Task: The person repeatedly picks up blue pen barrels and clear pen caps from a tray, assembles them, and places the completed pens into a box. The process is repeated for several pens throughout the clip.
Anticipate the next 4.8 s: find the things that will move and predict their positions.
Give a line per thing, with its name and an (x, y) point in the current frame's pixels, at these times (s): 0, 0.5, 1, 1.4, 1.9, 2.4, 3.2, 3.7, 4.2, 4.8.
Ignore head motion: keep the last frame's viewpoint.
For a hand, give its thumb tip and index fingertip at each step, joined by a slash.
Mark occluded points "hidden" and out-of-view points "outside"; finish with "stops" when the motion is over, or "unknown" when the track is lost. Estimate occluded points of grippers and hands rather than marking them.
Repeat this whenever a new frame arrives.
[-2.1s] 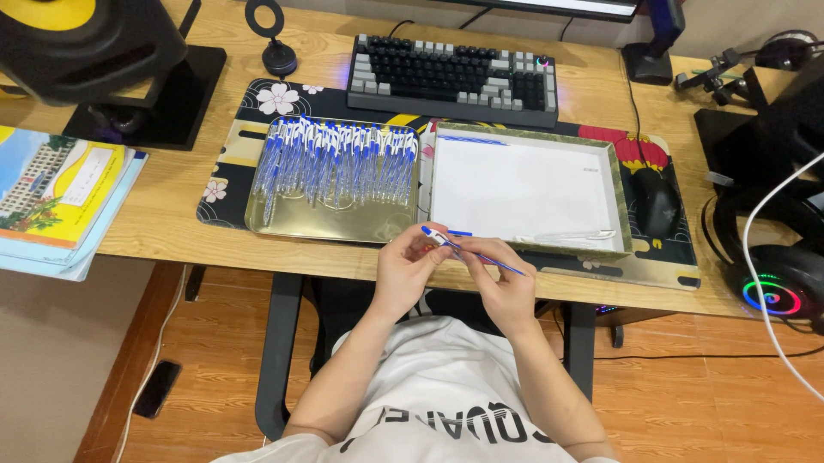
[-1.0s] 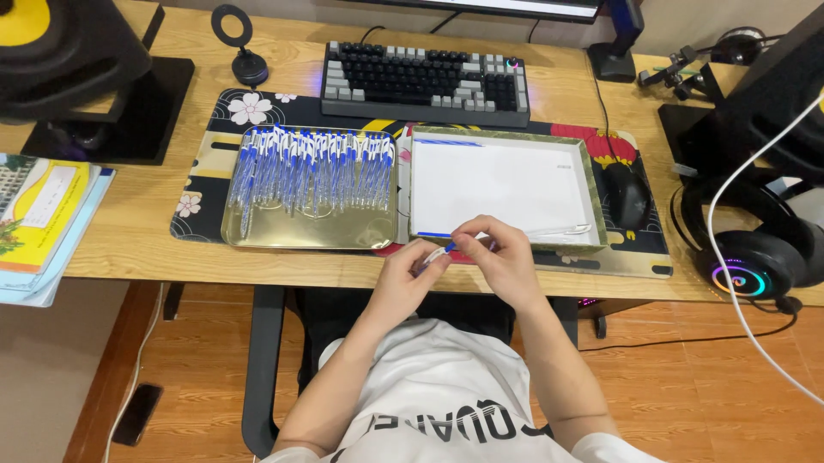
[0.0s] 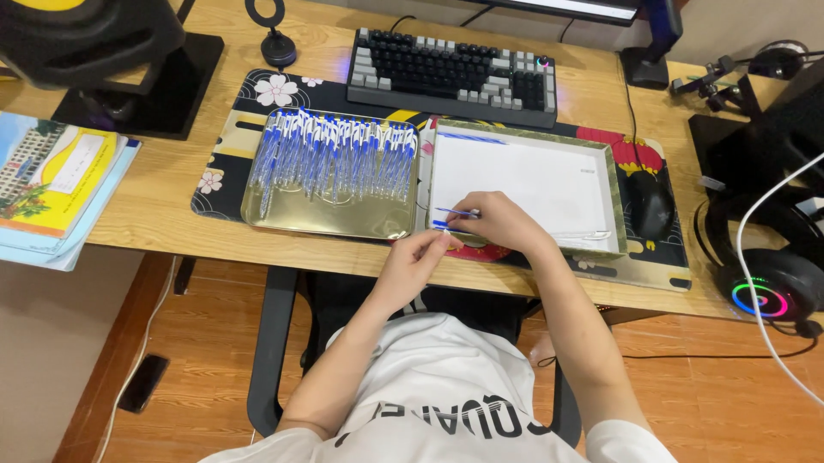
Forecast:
thin blue ink refill: (458, 212) (453, 217) (528, 241) (549, 253) (524, 253) (495, 190) (575, 173) (622, 163) (568, 181) (543, 191)
clear pen barrel with white clip: (444, 234) (443, 236) (420, 245) (479, 242) (472, 226) (485, 203) (566, 154) (575, 169) (556, 199) (510, 168)
thin blue ink refill: hidden hidden hidden hidden hidden (469, 235) (465, 204) stops
left hand: (448, 236)/(460, 242) (442, 240)/(456, 230) (393, 217)/(404, 211) (436, 227)/(440, 216) (437, 227)/(438, 215) (470, 248)/(470, 233) (457, 238)/(460, 225) stops
right hand: (451, 226)/(446, 220) (448, 227)/(444, 225) (489, 225)/(469, 237) (503, 229)/(499, 208) (483, 233)/(480, 220) (488, 205)/(486, 195) (573, 169)/(571, 152) (580, 167)/(577, 160) (556, 187)/(559, 194) (546, 192)/(534, 175)

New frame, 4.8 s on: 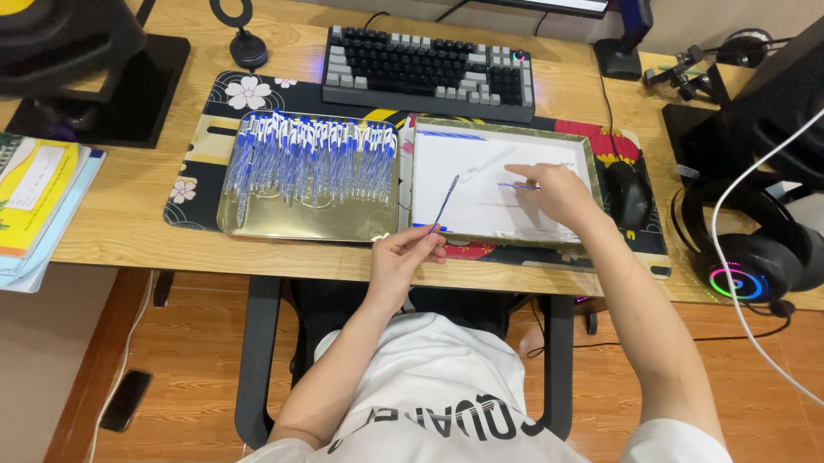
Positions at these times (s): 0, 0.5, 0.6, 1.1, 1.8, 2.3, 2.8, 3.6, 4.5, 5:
thin blue ink refill: (519, 186) (461, 165) (466, 171) (535, 204) (543, 207) (551, 178) (531, 141) (550, 155) (424, 196) (446, 147)
clear pen barrel with white clip: (485, 165) (461, 168) (462, 171) (537, 208) (548, 222) stops
thin blue ink refill: (445, 203) (444, 204) (444, 201) (443, 204) (443, 203) (443, 202) (449, 200) (449, 201) (432, 216) (440, 136)
right hand: (522, 187)/(509, 171) (473, 167)/(468, 161) (475, 175)/(472, 167) (538, 211)/(534, 206) (542, 223)/(549, 219) (512, 170)/(501, 164) (513, 142)/(512, 136) (573, 157)/(573, 147) (432, 205)/(424, 199) (464, 152)/(466, 147)

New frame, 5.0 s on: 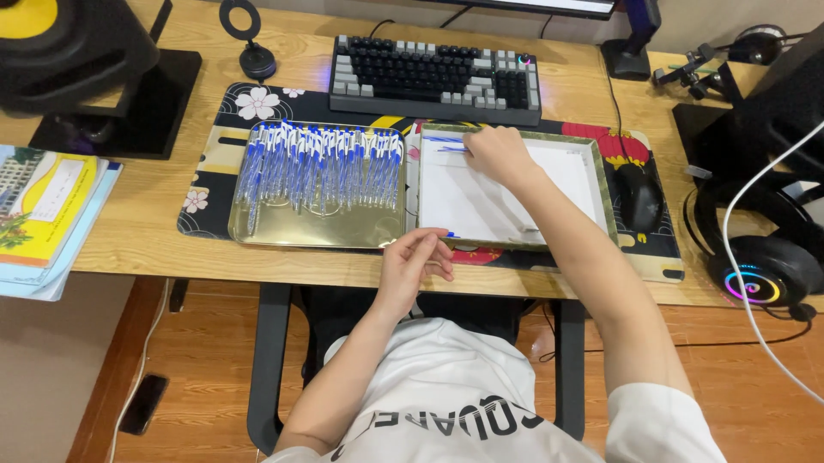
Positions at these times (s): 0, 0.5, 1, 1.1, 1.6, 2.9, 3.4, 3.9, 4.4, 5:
thin blue ink refill: (453, 150) (452, 143) (451, 141) (450, 142) (450, 141) hidden (490, 249) (482, 264) (484, 255) (519, 237)
clear pen barrel with white clip: hidden hidden hidden hidden (363, 171) (443, 232) (436, 242) (428, 231) (427, 233) (424, 245)
small blue pen push button: hidden hidden hidden hidden hidden (460, 216) (414, 209) (408, 213) (413, 220) (416, 206)
left hand: (433, 238)/(449, 232) (428, 224)/(438, 217) (398, 198)/(396, 188) (394, 199)/(393, 190) (380, 203)/(378, 199) (428, 239)/(441, 227) (424, 235)/(432, 223) (426, 235)/(427, 223) (431, 239)/(428, 224) (424, 238)/(420, 217)
right hand: (471, 155)/(473, 150) (472, 146)/(471, 136) (471, 145)/(472, 138) (470, 145)/(471, 138) (466, 147)/(474, 142) (438, 230)/(436, 198) (477, 234)/(447, 239) (445, 240)/(431, 238) (445, 236)/(431, 239) (487, 224)/(456, 250)

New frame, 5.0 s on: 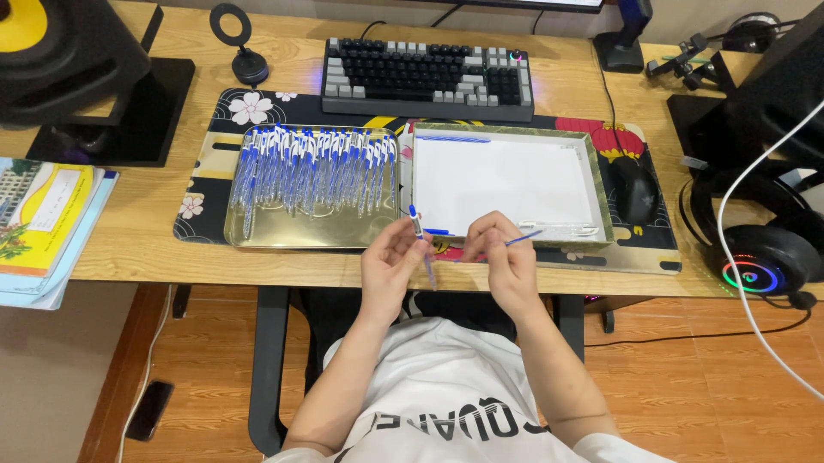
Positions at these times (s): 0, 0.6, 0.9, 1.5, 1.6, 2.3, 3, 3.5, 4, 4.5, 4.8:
thin blue ink refill: (519, 239) (493, 236) (494, 183) (433, 195) (432, 199) (438, 197) (478, 219) (513, 180) (608, 128) (602, 164) (606, 144)
clear pen barrel with white clip: (424, 250) (433, 250) (425, 236) (392, 236) (388, 237) (388, 252) (428, 225) (467, 183) (557, 134) (567, 197) (567, 164)
small blue pen push button: (413, 211) (453, 240) (478, 205) (430, 211) (425, 216) (437, 230) stops
thin blue ink refill: hidden hidden hidden hidden hidden hidden hidden (436, 230) (432, 212) stops
left hand: (423, 242)/(419, 221) (445, 253)/(444, 235) (429, 239)/(431, 228) (389, 231)/(403, 225) (383, 230)/(400, 224) (386, 230)/(400, 225) (385, 228)/(383, 221) (435, 243)/(436, 232) (424, 235)/(425, 225) stops
right hand: (486, 227)/(455, 254) (451, 239)/(448, 232) (490, 186)/(481, 182) (430, 214)/(430, 208) (429, 218)/(426, 214) (426, 210)/(422, 209) (439, 234)/(426, 211) (462, 185)/(460, 173) (555, 135)/(554, 127) (579, 169)/(584, 182) (582, 146)/(578, 150)

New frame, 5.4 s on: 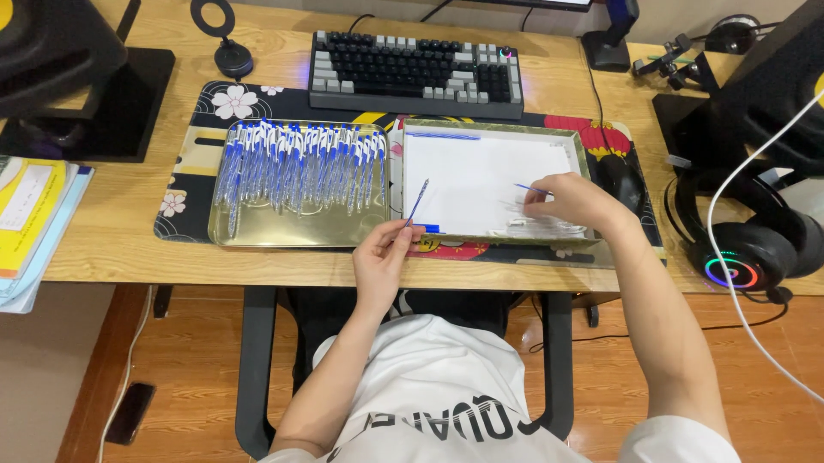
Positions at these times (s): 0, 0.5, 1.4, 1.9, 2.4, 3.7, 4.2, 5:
thin blue ink refill: (533, 189) (508, 176) (532, 143) (535, 138) (492, 149) (424, 141) (417, 201) (407, 202)
thin blue ink refill: (417, 203) (426, 206) (430, 207) (431, 208) (400, 207) (417, 136) (440, 133) (440, 133)
right hand: (525, 211)/(526, 208) (478, 189)/(473, 168) (544, 149)/(547, 149) (546, 146)/(546, 142) (480, 157)/(483, 164) (422, 147)/(423, 152) (407, 209)/(384, 201) (604, 196)/(642, 161)

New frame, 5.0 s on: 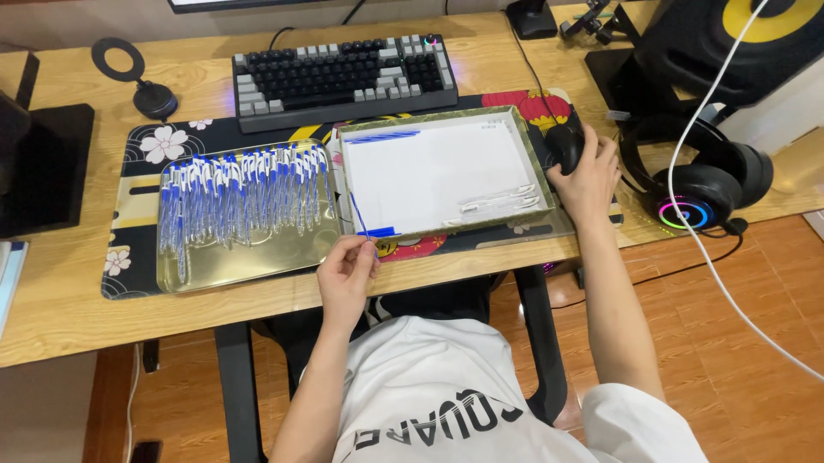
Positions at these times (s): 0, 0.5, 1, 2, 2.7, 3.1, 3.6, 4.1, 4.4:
thin blue ink refill: (360, 216) (365, 215) (365, 213) (409, 239) (447, 235) (443, 238) (444, 249) (472, 231) (435, 267)
clear pen with white clip and blue button: hidden hidden hidden hidden hidden (263, 193) (293, 193) (420, 236) (396, 255)
black computer mouse: (565, 148) (567, 152) (568, 156) (574, 169) stops
left hand: (369, 246)/(375, 244) (371, 246)/(377, 244) (372, 244)/(377, 242) (401, 260)/(403, 255) (290, 222)/(279, 213) (282, 224)/(273, 225) (271, 237)/(267, 233) (364, 256)/(370, 253) (386, 257)/(396, 243)
right hand: (559, 168)/(587, 126) (561, 171)/(583, 129) (562, 172)/(575, 141) (443, 253)/(428, 230) (428, 238)/(412, 243) (425, 243)/(410, 249) (420, 243)/(402, 243) (452, 225)/(439, 221) (404, 255)/(393, 246)

